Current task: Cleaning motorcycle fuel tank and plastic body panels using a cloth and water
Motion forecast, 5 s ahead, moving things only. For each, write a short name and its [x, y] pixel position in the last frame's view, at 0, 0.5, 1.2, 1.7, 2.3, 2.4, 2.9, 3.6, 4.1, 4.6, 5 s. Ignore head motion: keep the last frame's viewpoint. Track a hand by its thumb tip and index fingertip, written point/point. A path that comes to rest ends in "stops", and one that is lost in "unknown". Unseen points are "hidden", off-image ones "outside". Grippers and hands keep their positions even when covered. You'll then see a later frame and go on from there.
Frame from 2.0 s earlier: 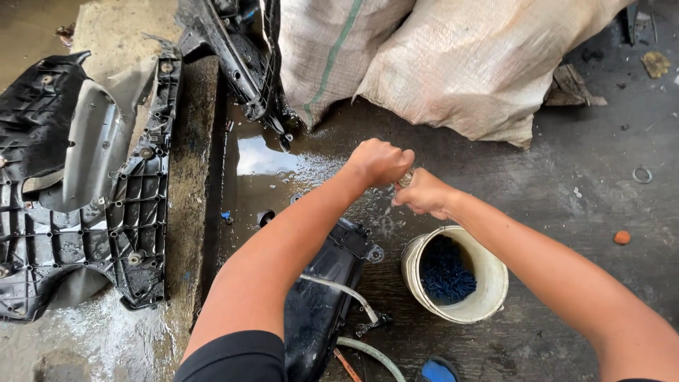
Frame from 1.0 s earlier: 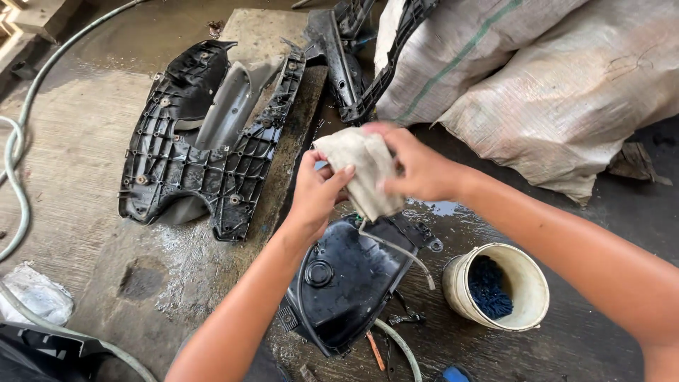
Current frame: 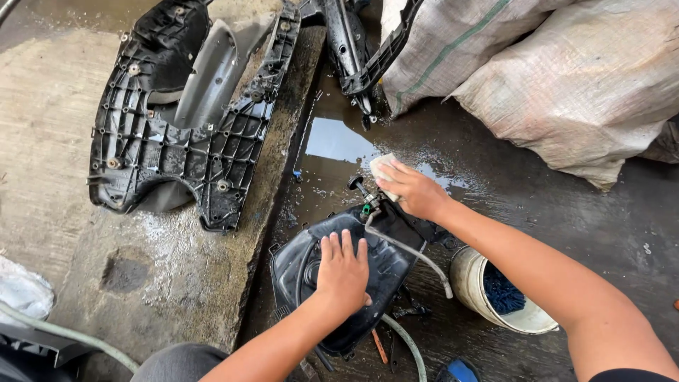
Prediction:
beige cleaning cloth: [385, 172] [389, 174] [402, 203] [403, 201] [428, 227] [425, 217] [440, 211] [469, 216] [462, 237] [435, 213] [415, 181]
right hand: [399, 193]/[379, 179] [397, 181]/[379, 177] [408, 210]/[393, 197] [406, 209]/[395, 205] [442, 222]/[431, 233] [436, 220]/[429, 227] [445, 220]/[434, 223] [476, 226]/[466, 209] [469, 249]/[456, 236] [454, 219]/[437, 224] [427, 184]/[407, 184]

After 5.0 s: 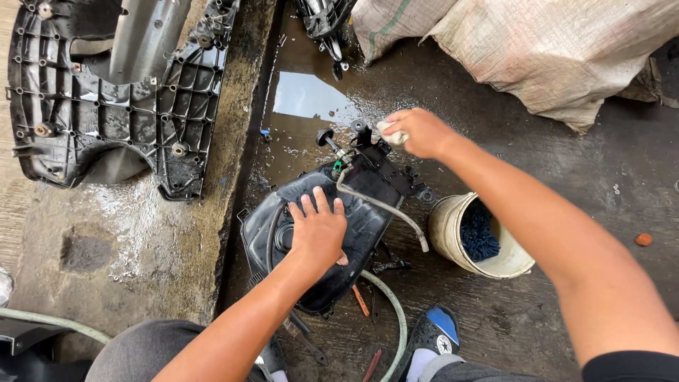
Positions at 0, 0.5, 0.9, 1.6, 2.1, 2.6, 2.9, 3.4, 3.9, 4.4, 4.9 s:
beige cleaning cloth: [392, 133] [390, 147] [381, 142] [356, 187] [351, 188] [313, 168] [313, 189] [352, 278] [280, 172] [315, 149] [307, 157]
black motorcycle fuel tank: [321, 230] [320, 230] [321, 229] [316, 232] [317, 240] [328, 243] [321, 246] [320, 242] [289, 277] [320, 230] [319, 229]
left hand: [340, 266]/[335, 201] [340, 266]/[335, 199] [340, 267]/[335, 199] [340, 261]/[333, 198] [342, 262]/[333, 200] [296, 216]/[288, 208] [281, 217]/[284, 216] [285, 211]/[284, 211] [265, 152]/[269, 142] [314, 138]/[295, 138] [307, 156]/[309, 143]
right hand: [404, 136]/[384, 136] [397, 158]/[380, 149] [391, 149]/[374, 146] [359, 187]/[348, 176] [377, 192]/[358, 202] [336, 171]/[301, 163] [335, 208]/[302, 192] [376, 279]/[346, 280] [304, 224]/[274, 168] [332, 208]/[334, 183] [332, 207]/[337, 182]

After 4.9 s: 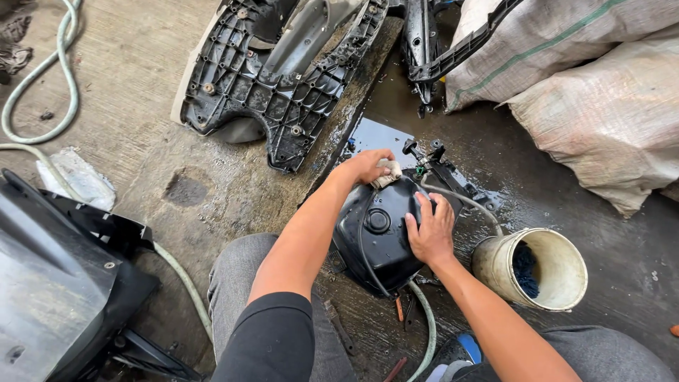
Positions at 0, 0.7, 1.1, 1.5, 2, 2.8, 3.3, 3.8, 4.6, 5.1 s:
beige cleaning cloth: [387, 173] [360, 195] [316, 215] [411, 181] [410, 222] [429, 255] [401, 283] [454, 267] [336, 221] [338, 245]
black motorcycle fuel tank: [390, 230] [391, 236] [391, 234] [392, 248] [388, 221] [391, 221] [391, 222] [388, 231] [396, 222] [392, 224]
left hand: [389, 172]/[392, 163] [359, 194]/[358, 182] [311, 215]/[305, 207] [400, 181]/[400, 174] [345, 252]/[343, 257] [355, 243]/[352, 256] [357, 244]/[354, 254] [366, 213]/[361, 214] [334, 234]/[328, 219] [335, 259]/[336, 253]
right hand: [407, 214]/[417, 194] [412, 213]/[417, 191] [409, 210]/[415, 188] [394, 198]/[403, 153] [412, 235]/[400, 211] [427, 266]/[423, 248] [378, 297]/[373, 291] [450, 256]/[443, 243] [404, 222]/[414, 202] [404, 224]/[413, 202]

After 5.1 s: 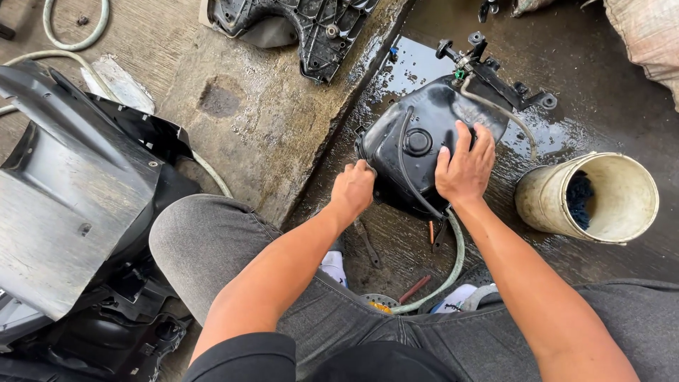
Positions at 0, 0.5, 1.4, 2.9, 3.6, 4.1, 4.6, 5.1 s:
beige cleaning cloth: [367, 169] [405, 170] [501, 172] [506, 179] [472, 217] [461, 229] [585, 110] [549, 110]
black motorcycle fuel tank: [430, 146] [431, 147] [423, 147] [452, 112] [440, 148] [427, 160] [431, 163] [437, 162]
left hand: [363, 184]/[365, 177] [399, 221]/[399, 217] [391, 99]/[395, 93] [389, 96]/[392, 96] [371, 128]/[371, 135] [367, 145]/[366, 153] [401, 68]/[394, 69] [467, 54]/[453, 58]
right hand: [444, 148]/[459, 122] [445, 147]/[463, 120] [498, 161]/[500, 158] [502, 158]/[506, 163] [466, 200]/[472, 202] [462, 219]/[455, 221] [578, 99]/[578, 105] [548, 89]/[552, 101]

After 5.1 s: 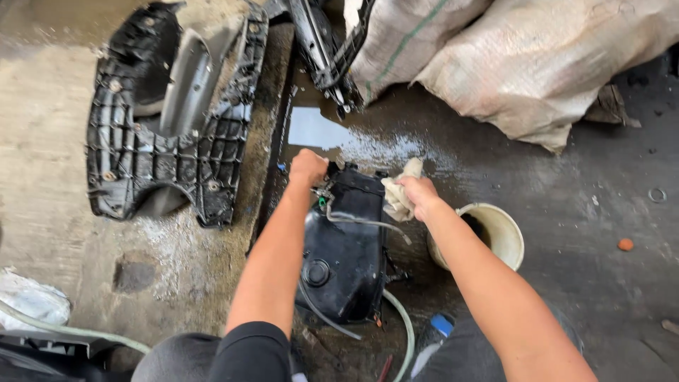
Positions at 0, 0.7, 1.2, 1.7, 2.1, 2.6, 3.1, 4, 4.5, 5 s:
beige cleaning cloth: [401, 194] [384, 210] [383, 212] [378, 204] [379, 193] [380, 224] [394, 314] [302, 252] [307, 257] [323, 254]
black motorcycle fuel tank: [342, 257] [331, 259] [324, 223] [319, 221] [319, 219] [322, 216] [324, 248] [315, 259] [315, 255] [323, 255]
left hand: [325, 162]/[318, 166] [297, 185]/[296, 185] [269, 204]/[269, 200] [273, 193]/[274, 192] [277, 185]/[278, 186] [276, 215]/[277, 210] [304, 286]/[260, 310] [289, 290]/[280, 299] [293, 290]/[283, 280] [294, 294]/[295, 281]
right hand: [390, 182]/[402, 184] [372, 201]/[383, 202] [371, 205]/[377, 195] [368, 197]/[373, 188] [370, 185]/[376, 179] [371, 220]/[374, 210] [388, 314]/[384, 310] [311, 276]/[298, 256] [323, 276]/[308, 273] [340, 255]/[334, 265]

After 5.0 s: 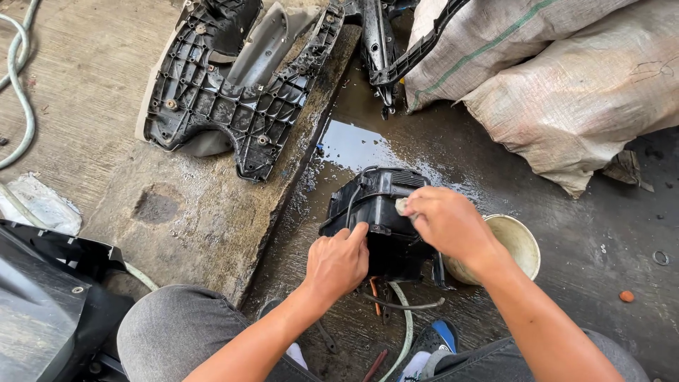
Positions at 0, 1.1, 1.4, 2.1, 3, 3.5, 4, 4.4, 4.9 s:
beige cleaning cloth: [403, 207] [422, 206] [468, 237] [443, 203] [440, 188] [428, 205] [431, 200] [368, 192] [392, 153]
black motorcycle fuel tank: [384, 221] [390, 226] [392, 229] [386, 226] [386, 228] [387, 231] [391, 230] [378, 244] [377, 237]
left hand: [362, 241]/[364, 231] [370, 243]/[366, 241] [367, 247]/[366, 246] [344, 243]/[345, 240] [333, 235]/[338, 228] [332, 235]/[335, 234] [342, 243]/[345, 232] [346, 248]/[349, 242] [355, 251]/[356, 244]
right hand: [420, 210]/[410, 219] [433, 204]/[411, 203] [468, 211]/[458, 218] [454, 189]/[443, 164] [446, 179]/[432, 172] [438, 199]/[430, 187] [450, 193]/[440, 192] [364, 196]/[363, 174] [384, 140]/[381, 137]

